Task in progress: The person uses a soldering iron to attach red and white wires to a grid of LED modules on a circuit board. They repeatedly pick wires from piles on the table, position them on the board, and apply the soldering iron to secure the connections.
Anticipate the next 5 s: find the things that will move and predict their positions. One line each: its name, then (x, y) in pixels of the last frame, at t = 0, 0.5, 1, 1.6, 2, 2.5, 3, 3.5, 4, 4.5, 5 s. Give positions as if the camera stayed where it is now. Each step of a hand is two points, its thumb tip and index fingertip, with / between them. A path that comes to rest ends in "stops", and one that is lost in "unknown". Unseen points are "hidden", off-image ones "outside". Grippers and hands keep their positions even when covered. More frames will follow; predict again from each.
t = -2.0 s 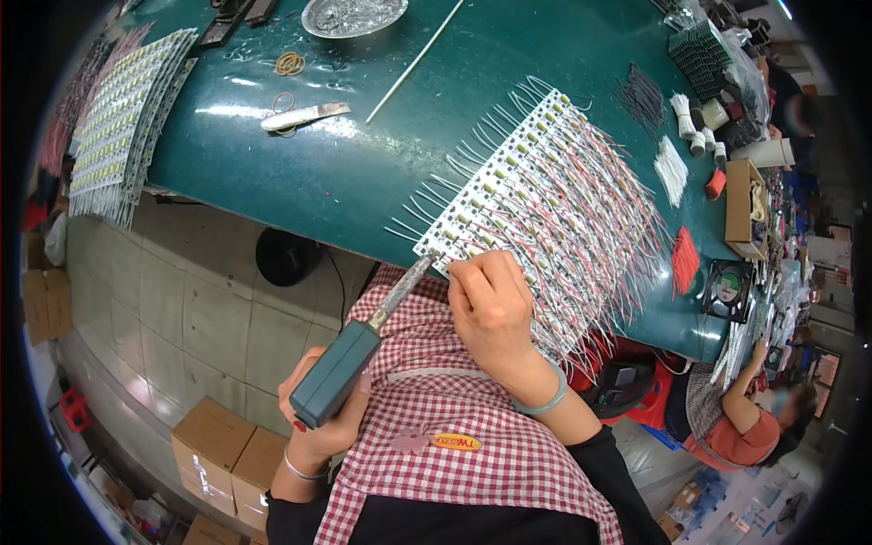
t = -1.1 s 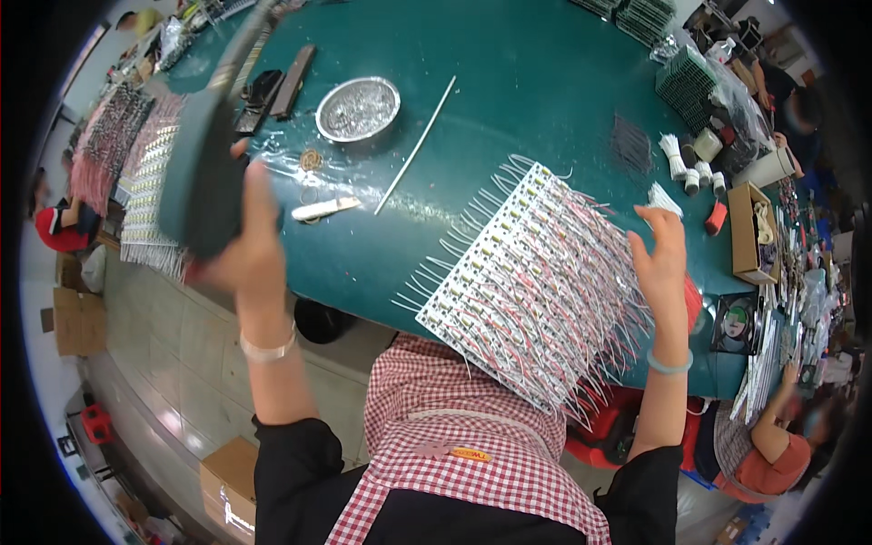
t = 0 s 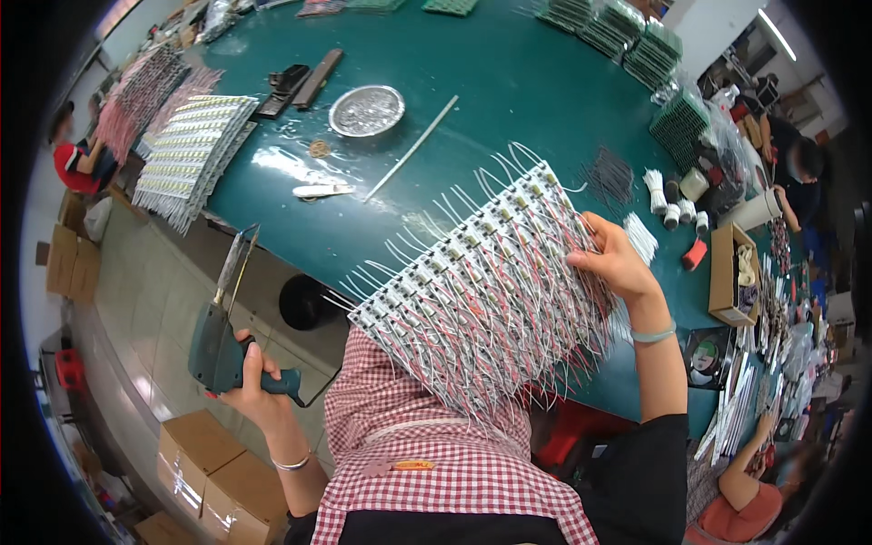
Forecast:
dark green soldering gun: (218, 343) (172, 389) (197, 438) (194, 409) (193, 391) (185, 389) (157, 291) (163, 325) (162, 361) (152, 345) (197, 219)
LED board with red and white wires: (477, 293) (270, 144) (169, 123) stops
left hand: (251, 345)/(229, 327) (191, 378)/(180, 377) (208, 425)/(207, 430) (218, 414)/(221, 419) (216, 392)/(216, 393) (211, 381)/(203, 379) (193, 291)/(186, 284) (199, 318)/(188, 311) (194, 349)/(185, 343) (185, 332)/(174, 327) (230, 223)/(225, 208)
right hand: (567, 258)/(565, 238) (383, 91)/(380, 87) (199, 88)/(202, 84) (172, 106)/(175, 108) (163, 104)/(168, 105) (206, 83)/(201, 82) (255, 106)/(258, 106) (249, 145)/(250, 146) (223, 149)/(232, 145) (233, 160)/(234, 157) (257, 275)/(252, 250)

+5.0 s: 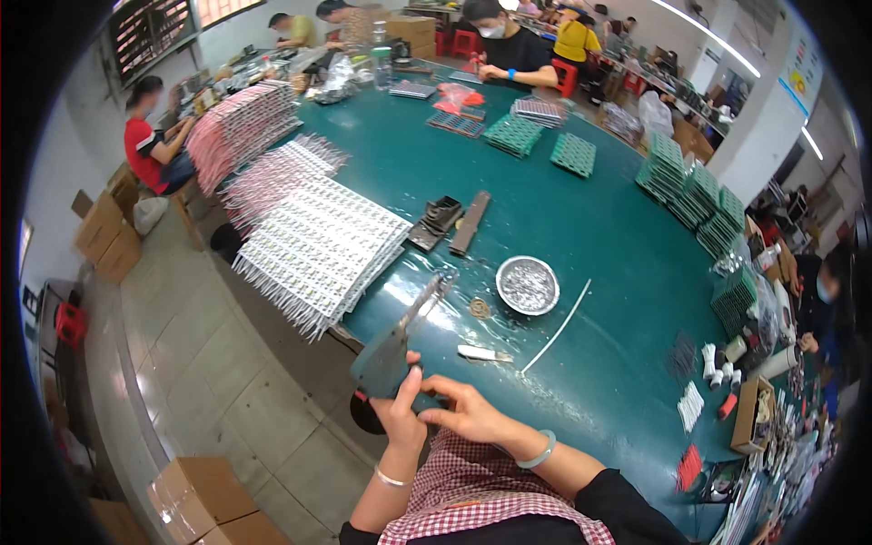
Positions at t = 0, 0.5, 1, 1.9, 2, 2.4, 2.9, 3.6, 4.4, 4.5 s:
dark green soldering gun: (384, 362) (452, 311) (424, 277) (372, 260) stops
LED board with red and white wires: (279, 177) (279, 177) (279, 177) (281, 182) (283, 179) (289, 180) (287, 178) (278, 186) (229, 188) (218, 203)
left hand: (414, 371)/(402, 351) (453, 334)/(459, 342) (299, 287)/(301, 280) (249, 372)/(250, 369) (254, 367)/(255, 364) (253, 367)/(253, 363) (255, 354)/(255, 350) (255, 367)/(255, 364) (227, 275)/(237, 264) (211, 268)/(228, 253)
right hand: (423, 418)/(416, 391) (463, 368)/(470, 348) (442, 316)/(450, 305) (336, 169)/(342, 168) (339, 163)/(346, 163) (347, 161)/(354, 163) (339, 156)/(350, 152) (339, 177)/(343, 177) (267, 159)/(271, 159) (250, 183)/(254, 184)

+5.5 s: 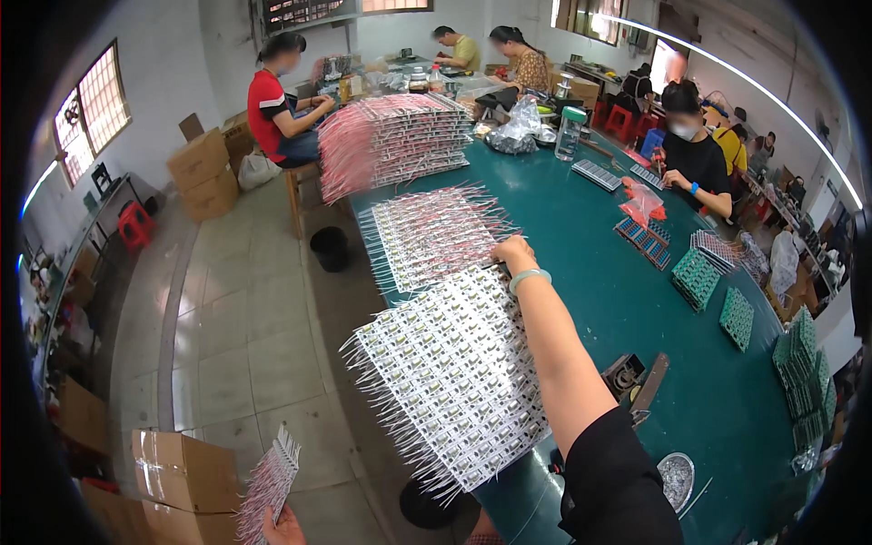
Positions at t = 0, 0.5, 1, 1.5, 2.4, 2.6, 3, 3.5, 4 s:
LED board with red and white wires: (271, 484) (268, 480) (285, 494) (309, 485) (287, 516) (282, 523) outside (250, 468) (296, 444)
stack of white LED boards: (456, 375) (456, 375) (468, 379) (464, 382) (408, 463) (402, 479) (403, 505) (638, 499) (764, 464)
left hand: (265, 507)/(261, 496) (264, 505)/(262, 493) (279, 516)/(280, 508) (304, 513)/(307, 506) (296, 522)/(298, 516) (290, 529)/(293, 523) outside (258, 504)/(261, 496) (290, 474)/(293, 465)
right hand: (498, 253)/(506, 250) (499, 250)/(510, 253) (500, 317)/(523, 309) (503, 308)/(511, 294) (473, 361)/(466, 348) (449, 386)/(445, 367) (471, 431)/(459, 406) (699, 479)/(684, 454) (763, 484)/(754, 484)

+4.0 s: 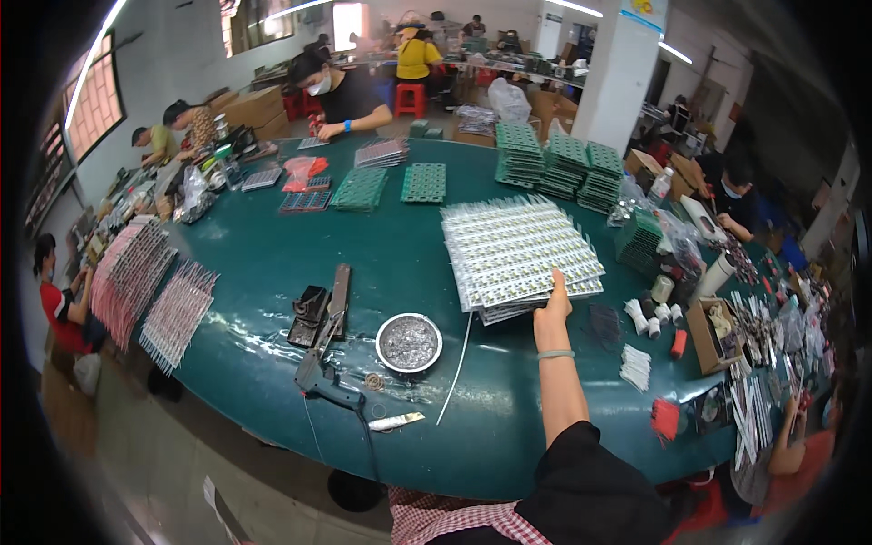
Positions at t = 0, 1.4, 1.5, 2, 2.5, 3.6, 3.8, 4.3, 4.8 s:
LED board with red and white wires: (221, 511) outside outside outside outside (198, 342) (215, 356) (213, 356) (215, 363)
LED board with red and white wires: (177, 313) (171, 322) (178, 330) (216, 360) (205, 359) (245, 380) hidden hidden hidden
left hand: (237, 533)/(236, 528) outside outside outside outside (219, 374)/(219, 364) (239, 379)/(236, 371) (224, 375)/(229, 374) (317, 411)/(311, 399)
right hand: (553, 269)/(550, 275) (181, 380)/(182, 360) (196, 386)/(196, 369) (241, 318)/(253, 319) (196, 378)/(199, 346) (312, 295)/(301, 291) (422, 320)/(413, 318) (525, 378)/(516, 378) (573, 343)/(573, 330)

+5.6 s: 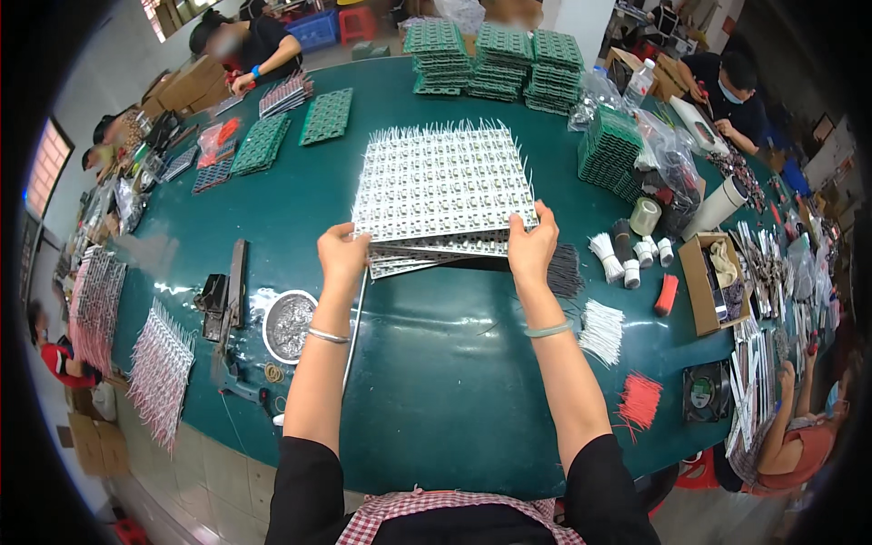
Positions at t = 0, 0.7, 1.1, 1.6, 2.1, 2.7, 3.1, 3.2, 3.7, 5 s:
dark green soldering gun: (225, 371) (225, 371) (225, 371) (225, 371) (225, 371) (202, 357) (204, 350) (204, 344) (184, 396) (327, 466)
LED board with white wires: (443, 184) (448, 448) (441, 432) (441, 417) (434, 414) stops
small bunch of red wires: hidden hidden hidden hidden hidden hidden hidden (621, 398) (628, 406) (534, 352)
left hand: (356, 235)/(347, 228) (444, 525)/(448, 526) (445, 507)/(448, 510) (440, 520)/(444, 525) (243, 438)/(248, 437) (212, 367)/(215, 392) (219, 342)/(218, 365) (217, 340)/(215, 363) (190, 398)/(195, 399) (349, 474)/(330, 446)
right hand: (506, 215)/(528, 204) (550, 400)/(547, 373) (500, 443)/(509, 406) (483, 479)/(484, 439) (605, 429)/(614, 424) (622, 411)/(624, 409) (621, 406)/(623, 408) (621, 407)/(624, 407) (629, 408)/(633, 405) (540, 359)/(533, 352)

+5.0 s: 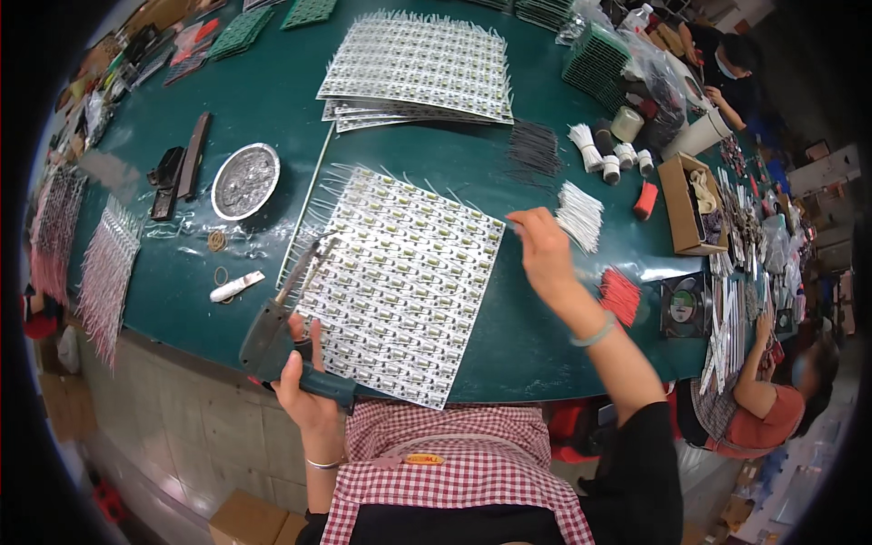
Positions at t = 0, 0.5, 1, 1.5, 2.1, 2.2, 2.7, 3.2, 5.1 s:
dark green soldering gun: (270, 338) (227, 304) (248, 341) (394, 278) (456, 261) (459, 260) (465, 261) (435, 256) (438, 290)
LED board with white wires: (399, 283) (372, 278) stops
small bunch of red wires: (515, 225) (488, 245) (491, 244) (493, 242) (488, 247) (487, 246) (488, 245) (487, 245) (481, 258)
left hand: (295, 353)/(277, 320) (248, 320)/(233, 291) (265, 394)/(241, 318) (399, 330)/(374, 290) (446, 320)/(434, 301) (447, 320)/(436, 302) (448, 322)/(439, 311) (429, 330)/(407, 300) (426, 351)/(416, 331)
right hand: (521, 234)/(514, 224) (495, 245)/(490, 235) (507, 261)/(507, 254) (504, 253)/(500, 241) (504, 264)/(498, 242) (504, 264)/(497, 242) (503, 264)/(497, 241) (503, 262)/(497, 241) (495, 274)/(490, 253)

